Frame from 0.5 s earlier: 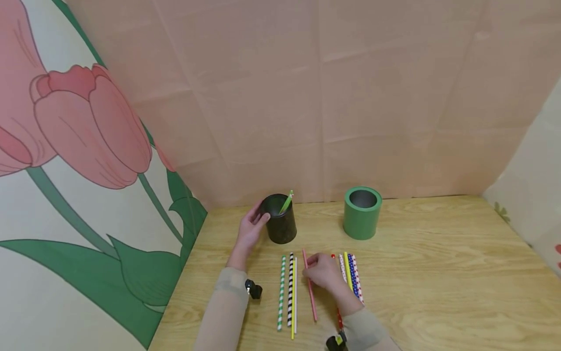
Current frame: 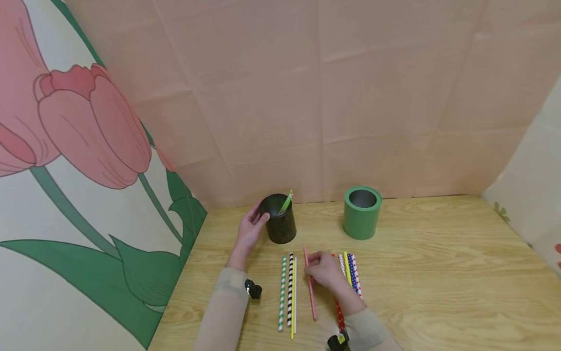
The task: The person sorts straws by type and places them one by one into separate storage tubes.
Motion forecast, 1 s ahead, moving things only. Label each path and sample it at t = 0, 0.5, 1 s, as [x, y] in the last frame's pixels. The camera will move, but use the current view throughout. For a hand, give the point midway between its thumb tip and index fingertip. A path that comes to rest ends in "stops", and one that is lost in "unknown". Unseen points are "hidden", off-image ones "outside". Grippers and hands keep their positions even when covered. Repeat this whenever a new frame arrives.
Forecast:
thin pink straw: [310, 284] [310, 271] [310, 247]
right hand: [318, 266] [320, 251] [322, 231]

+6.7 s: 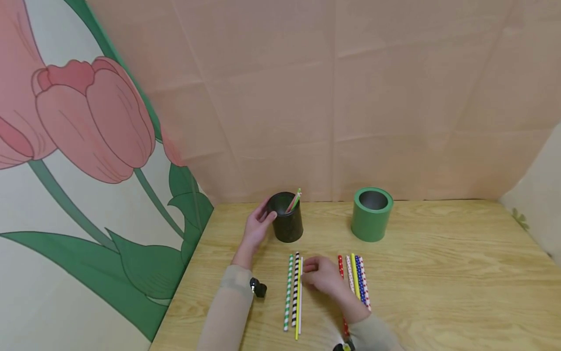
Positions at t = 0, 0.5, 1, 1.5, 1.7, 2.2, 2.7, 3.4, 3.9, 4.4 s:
thin white straw: [302, 295] [301, 295] [302, 295] [309, 296] [309, 296] [309, 297] [310, 297] [314, 293] [313, 293] [316, 287]
thin yellow straw: [299, 297] [299, 297] [299, 297] [299, 297] [299, 297] [299, 297] [304, 299] [308, 301] stops
right hand: [313, 272] [311, 273] [313, 274] [317, 276] [318, 276] [320, 277] [319, 278] [323, 271] [323, 270] [326, 263]

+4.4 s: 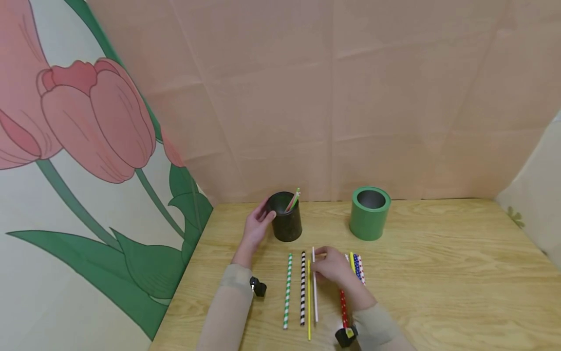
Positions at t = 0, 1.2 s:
thin white straw: [315, 285] [309, 197]
right hand: [325, 262] [325, 187]

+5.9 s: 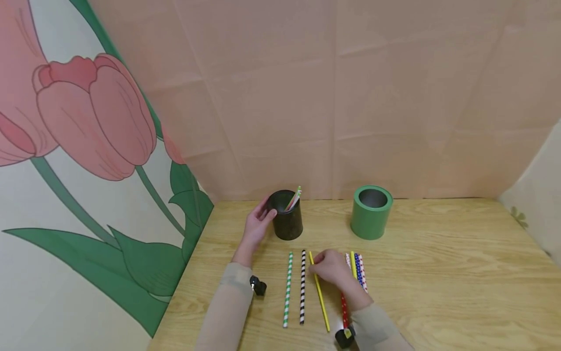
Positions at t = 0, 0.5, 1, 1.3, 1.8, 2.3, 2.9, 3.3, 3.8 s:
thin yellow straw: [319, 291] [317, 275] [314, 231] [316, 215] [312, 196] [302, 198] [292, 201] stops
right hand: [324, 268] [326, 250] [335, 216] [341, 203] [333, 190] [318, 193] [312, 196] [316, 196] [362, 177]

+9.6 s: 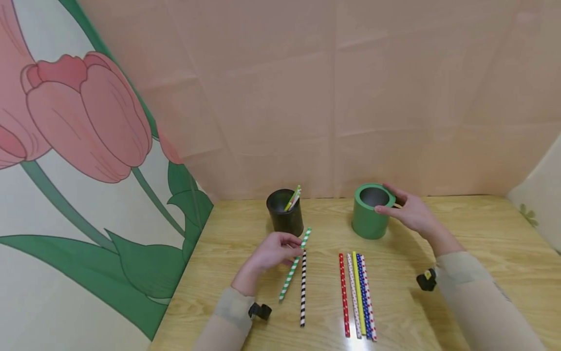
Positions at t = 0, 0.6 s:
green and white striped straw: [295, 265] [321, 236]
left hand: [314, 249] [333, 223]

